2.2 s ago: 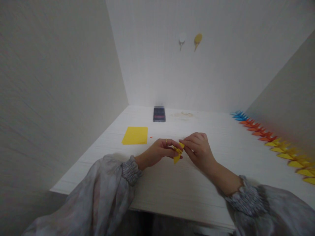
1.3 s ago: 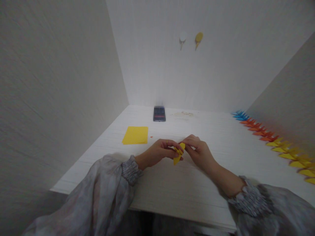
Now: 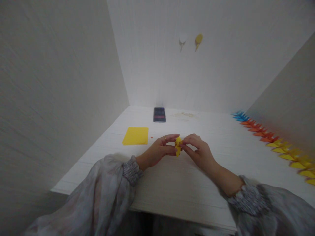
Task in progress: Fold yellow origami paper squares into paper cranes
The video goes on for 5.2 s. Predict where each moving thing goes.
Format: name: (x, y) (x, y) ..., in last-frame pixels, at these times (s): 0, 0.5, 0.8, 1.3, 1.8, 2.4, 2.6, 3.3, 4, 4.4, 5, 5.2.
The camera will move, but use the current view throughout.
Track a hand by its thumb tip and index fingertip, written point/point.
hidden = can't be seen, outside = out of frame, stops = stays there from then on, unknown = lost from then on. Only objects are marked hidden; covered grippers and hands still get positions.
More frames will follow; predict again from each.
yellow paper crane: (178, 146) (179, 146) (179, 146) (180, 154) (176, 139) (178, 141) (178, 141) (184, 138) outside outside stops
left hand: (178, 151)/(180, 136) (180, 150)/(175, 133) (179, 149)/(176, 134) (175, 142)/(175, 138) (170, 138)/(168, 134) (176, 142)/(172, 137) (175, 143)/(171, 138) (178, 140)/(176, 139) (191, 150)/(189, 149) (191, 152)/(188, 150) stops
right hand: (182, 145)/(182, 146) (182, 144)/(181, 146) (182, 144)/(181, 146) (182, 149)/(181, 152) (182, 143)/(185, 142) (183, 142)/(184, 145) (184, 141)/(185, 143) (190, 137)/(191, 141) outside outside outside outside

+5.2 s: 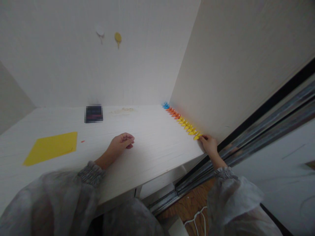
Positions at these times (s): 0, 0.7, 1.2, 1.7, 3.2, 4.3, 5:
stack of yellow paper squares: (53, 147) (53, 147) (53, 147) (53, 147) (80, 148) (91, 146) (90, 147)
left hand: (135, 140)/(133, 139) (135, 140)/(134, 139) (132, 137)/(131, 137) (116, 135)/(115, 136) (93, 142)/(92, 146) (79, 138)/(76, 135) (79, 145)/(71, 144)
right hand: (201, 136)/(200, 136) (200, 136)/(200, 136) (181, 123)/(180, 124) (118, 125)/(116, 126) (116, 142)/(113, 142) (104, 143)/(100, 146) (106, 143)/(105, 146)

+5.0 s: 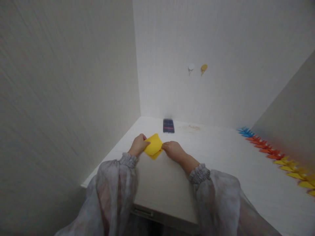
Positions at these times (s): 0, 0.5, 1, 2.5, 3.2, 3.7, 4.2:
stack of yellow paper squares: (153, 146) (153, 148) (150, 147) (142, 141) stops
single yellow paper square: hidden (155, 148) (174, 134) (173, 145) (172, 147) (175, 151) (177, 147)
left hand: (150, 143)/(147, 140) (150, 142)/(146, 143) (144, 140)/(142, 139) (163, 134)/(171, 142) (166, 136)/(172, 140) (175, 149)/(173, 141) (175, 145)/(171, 148)
right hand: (164, 149)/(163, 151) (163, 147)/(162, 149) (182, 138)/(181, 137) (182, 144)/(181, 146) (181, 150)/(173, 147) (176, 148)/(174, 145) (177, 146)/(180, 146)

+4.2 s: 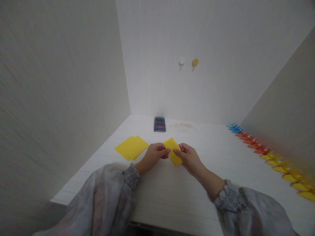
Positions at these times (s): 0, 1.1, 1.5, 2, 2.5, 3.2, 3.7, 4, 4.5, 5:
single yellow paper square: (174, 151) (175, 155) (178, 160) (178, 160) (178, 159) (177, 157) (174, 157) stops
left hand: (172, 150)/(167, 152) (170, 146)/(169, 150) (173, 149)/(171, 154) (173, 148)/(173, 154) (173, 148)/(174, 154) (171, 146)/(171, 149) (171, 148)/(170, 146) (171, 148)/(169, 148) (170, 148)/(168, 148) (171, 150)/(171, 151)
right hand: (174, 150)/(177, 150) (173, 152)/(171, 151) (176, 147)/(175, 150) (176, 147)/(177, 151) (175, 147)/(179, 151) (176, 147)/(175, 150) (173, 152)/(174, 156) (171, 153)/(173, 156) (176, 149)/(176, 151) (176, 149)/(176, 150)

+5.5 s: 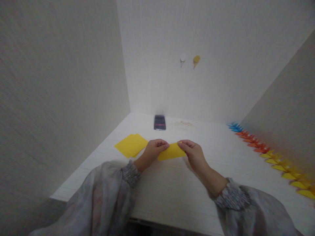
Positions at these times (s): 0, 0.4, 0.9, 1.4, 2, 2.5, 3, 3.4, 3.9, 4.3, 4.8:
single yellow paper square: (172, 151) (172, 148) (167, 155) (168, 156) (168, 156) (167, 155) (166, 157) (168, 155) (170, 153) (174, 148) (175, 147)
right hand: (179, 143)/(178, 143) (177, 144)/(175, 147) (173, 149)/(173, 153) (175, 147)/(174, 152) (174, 147)/(175, 152) (175, 147)/(175, 151) (174, 147)/(173, 152) (177, 145)/(175, 150) (179, 144)/(178, 150) (183, 141)/(181, 147) (184, 140)/(183, 146)

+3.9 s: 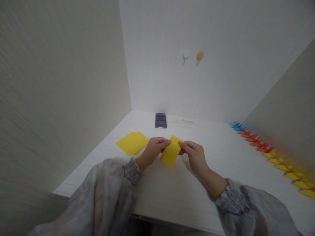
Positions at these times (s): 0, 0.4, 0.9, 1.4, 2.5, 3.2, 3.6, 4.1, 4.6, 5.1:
single yellow paper square: (171, 151) (175, 147) (176, 145) (180, 145) (171, 163) (173, 158) (186, 145) (170, 145) (176, 148) (178, 149)
left hand: (171, 141)/(172, 145) (173, 144)/(173, 146) (173, 146)/(174, 146) (175, 151)/(176, 144) (174, 157)/(172, 160) (173, 154)/(172, 154) (173, 149)/(171, 153) (171, 142)/(172, 146) (175, 149)/(179, 150) (177, 151)/(179, 151)
right hand: (180, 142)/(179, 148) (184, 139)/(183, 146) (186, 139)/(184, 144) (189, 137)/(188, 142) (174, 154)/(172, 156) (177, 147)/(176, 149) (191, 136)/(192, 139) (172, 157)/(167, 157) (175, 148)/(175, 149) (177, 146)/(178, 147)

